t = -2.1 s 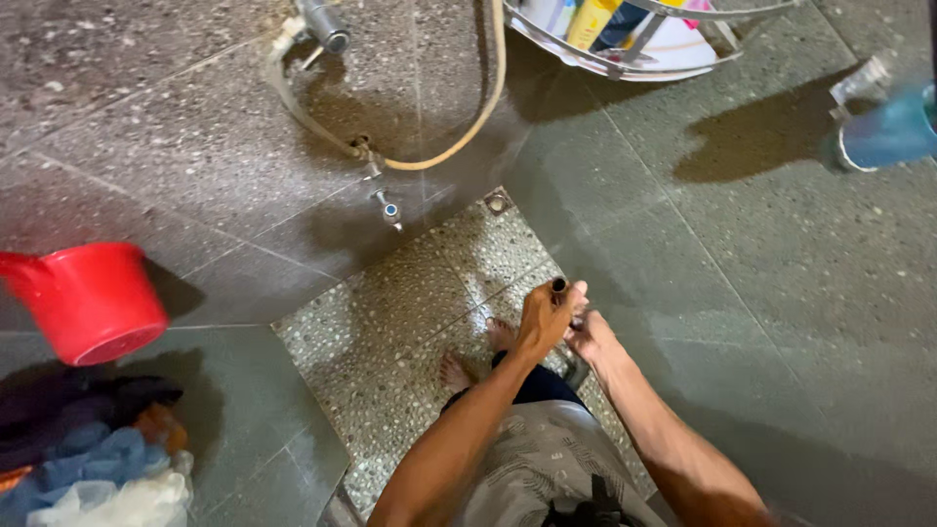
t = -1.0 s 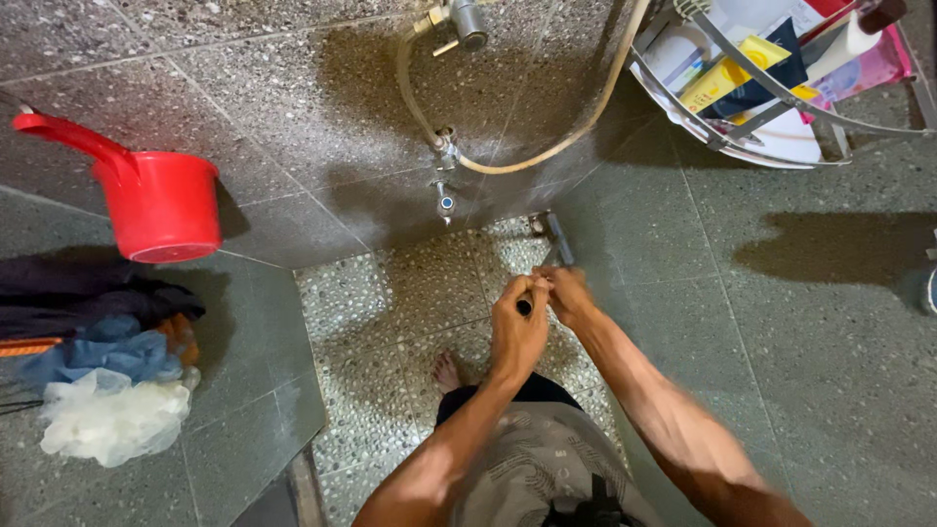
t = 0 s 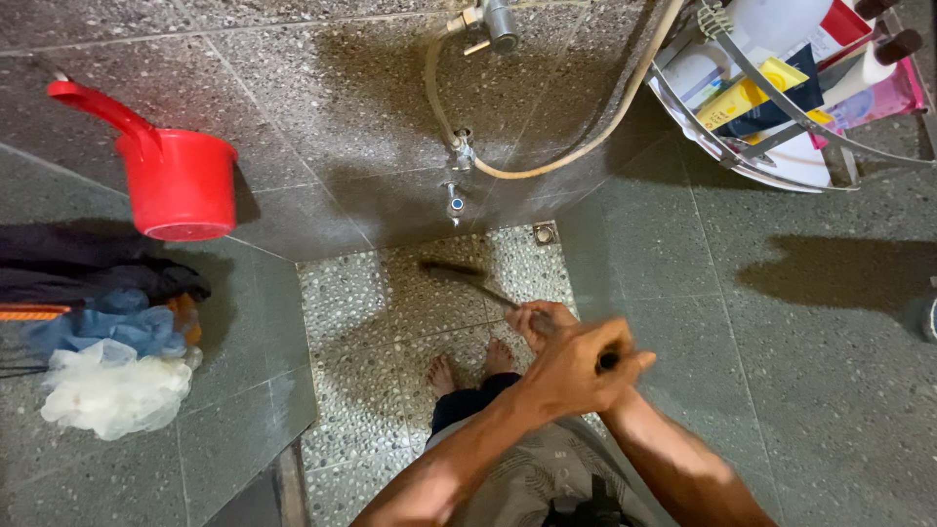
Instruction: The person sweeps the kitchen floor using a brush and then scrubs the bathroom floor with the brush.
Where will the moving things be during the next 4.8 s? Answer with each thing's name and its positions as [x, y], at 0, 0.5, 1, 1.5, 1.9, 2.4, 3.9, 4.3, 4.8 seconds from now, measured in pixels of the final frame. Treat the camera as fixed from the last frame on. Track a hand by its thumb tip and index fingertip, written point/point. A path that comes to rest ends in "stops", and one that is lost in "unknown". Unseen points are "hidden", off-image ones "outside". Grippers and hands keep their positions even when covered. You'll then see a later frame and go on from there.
long-handled floor brush: [512, 306] [562, 303] [548, 307] [574, 325] [590, 373] [580, 323] [552, 357] [414, 450] [441, 407]
left hand: [646, 358]/[626, 359] [622, 380]/[608, 384] [625, 390]/[612, 395] [701, 360]/[664, 390] [599, 302]/[592, 335] [628, 319]/[621, 327] [686, 425]/[658, 437] [570, 450]/[532, 458] [528, 424]/[527, 420]
right hand: [545, 299]/[530, 307] [566, 308]/[565, 316] [556, 313]/[560, 320] [606, 330]/[600, 337] [594, 363]/[584, 367] [595, 305]/[584, 314] [583, 334]/[555, 340] [447, 403]/[428, 412] [495, 372]/[486, 376]

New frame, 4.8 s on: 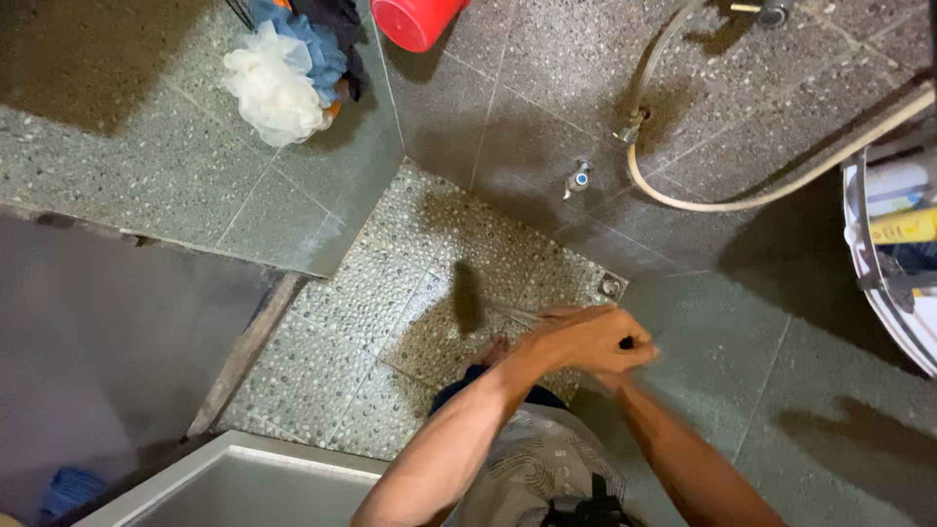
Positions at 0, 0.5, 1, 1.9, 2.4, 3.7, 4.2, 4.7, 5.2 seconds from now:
long-handled floor brush: [536, 321] [600, 346] [469, 392] [449, 407] [518, 394] [521, 385] [431, 352] [574, 380] [455, 308]
left hand: [644, 357]/[631, 361] [663, 379]/[664, 373] [460, 386]/[459, 364] [449, 402]/[456, 382] [513, 394]/[519, 364] [509, 377]/[518, 355] [443, 349]/[438, 336] [564, 387]/[572, 346] [447, 311]/[452, 291]
right hand: [585, 330]/[571, 330] [608, 355]/[603, 344] [472, 433]/[466, 408] [456, 451]/[460, 450] [524, 464]/[522, 444] [566, 405]/[559, 419] [457, 386]/[459, 390] [592, 406]/[584, 416] [500, 333]/[495, 345]

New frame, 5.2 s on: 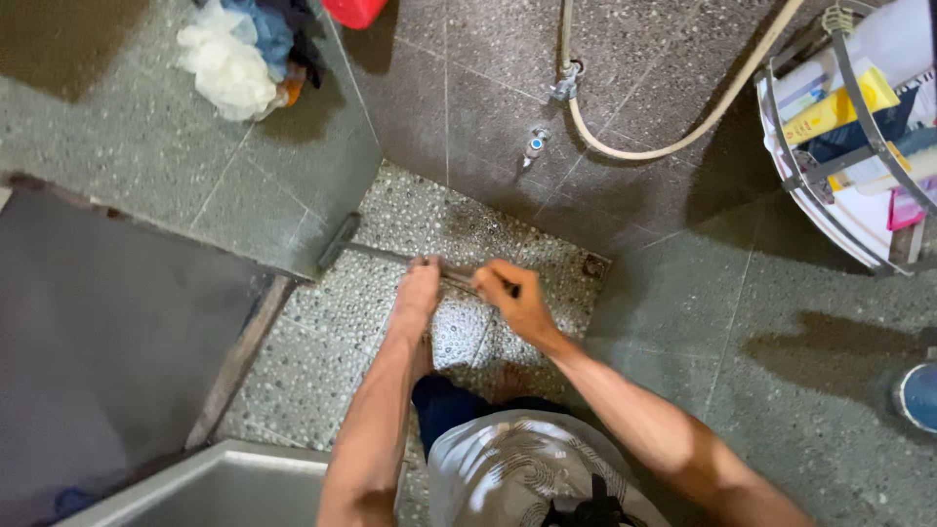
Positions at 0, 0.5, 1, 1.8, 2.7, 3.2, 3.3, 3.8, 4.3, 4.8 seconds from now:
long-handled floor brush: [436, 269] [486, 285] [539, 282] [550, 273] [467, 234] [618, 288] [633, 302] [483, 322] [457, 323] [625, 346]
left hand: [430, 282]/[434, 262] [495, 298]/[502, 287] [524, 300]/[539, 287] [564, 290]/[563, 287] [479, 260]/[484, 239] [621, 316]/[629, 298] [636, 322]/[639, 299] [465, 337]/[475, 312] [469, 333]/[462, 314] [615, 340]/[604, 324]
right hand: [482, 274]/[478, 290] [500, 294]/[500, 310] [591, 284]/[579, 297] [578, 284]/[575, 302] [511, 255]/[505, 259] [668, 285]/[659, 283] [687, 298]/[678, 294] [561, 333]/[548, 333] [506, 328]/[496, 328] [620, 337]/[608, 332]

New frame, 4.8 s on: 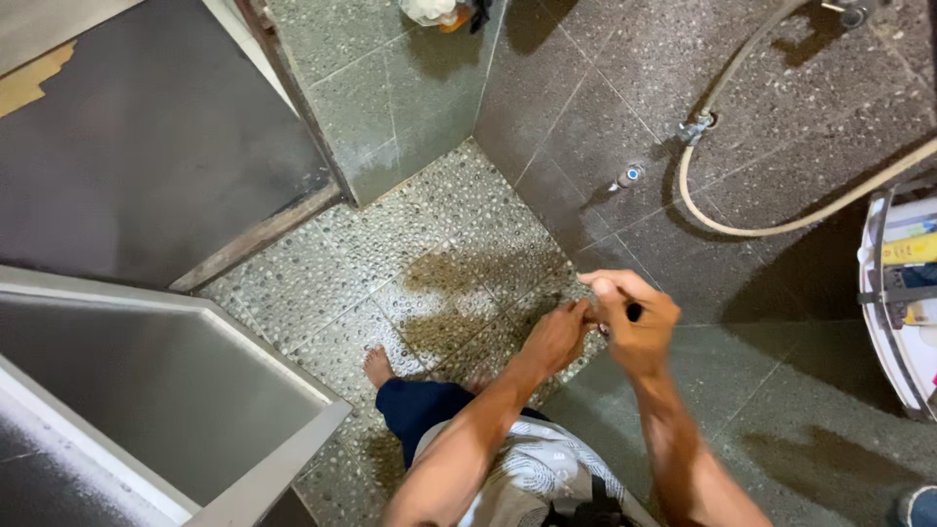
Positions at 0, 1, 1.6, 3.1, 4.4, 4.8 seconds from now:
long-handled floor brush: [597, 318] [396, 273] [473, 266] [520, 297] [619, 306] [616, 281]
left hand: [589, 325]/[586, 308] [418, 285]/[419, 274] [488, 292]/[500, 279] [533, 309]/[551, 291] [602, 318]/[604, 316] [599, 314]/[611, 313]
right hand: [600, 281]/[589, 276] [413, 289]/[416, 290] [425, 267]/[431, 255] [475, 296]/[484, 305] [598, 287]/[602, 294] [622, 278]/[622, 263]

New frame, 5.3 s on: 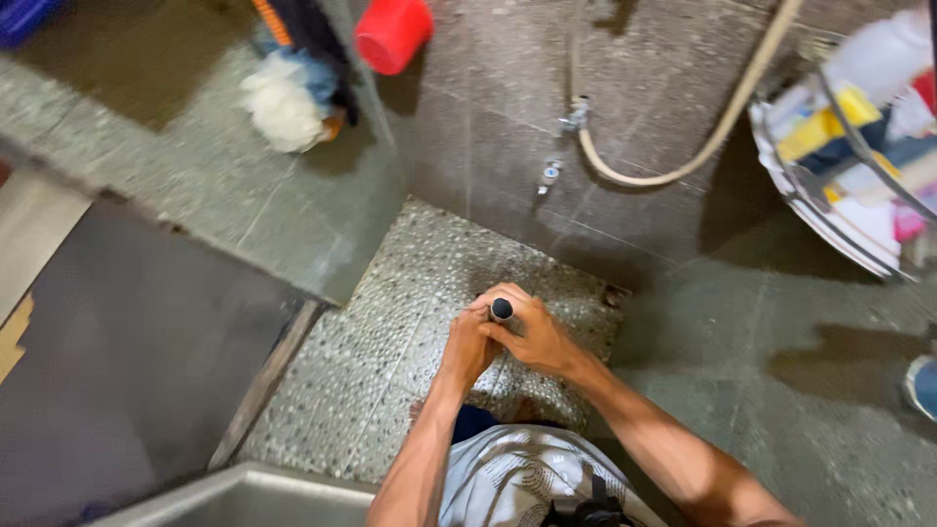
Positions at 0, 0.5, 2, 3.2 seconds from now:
long-handled floor brush: [499, 312] [405, 331] outside outside
left hand: [498, 327]/[505, 310] [407, 350]/[402, 331] [14, 375]/outside outside
right hand: [481, 330]/[475, 309] [377, 362]/[377, 337] outside outside

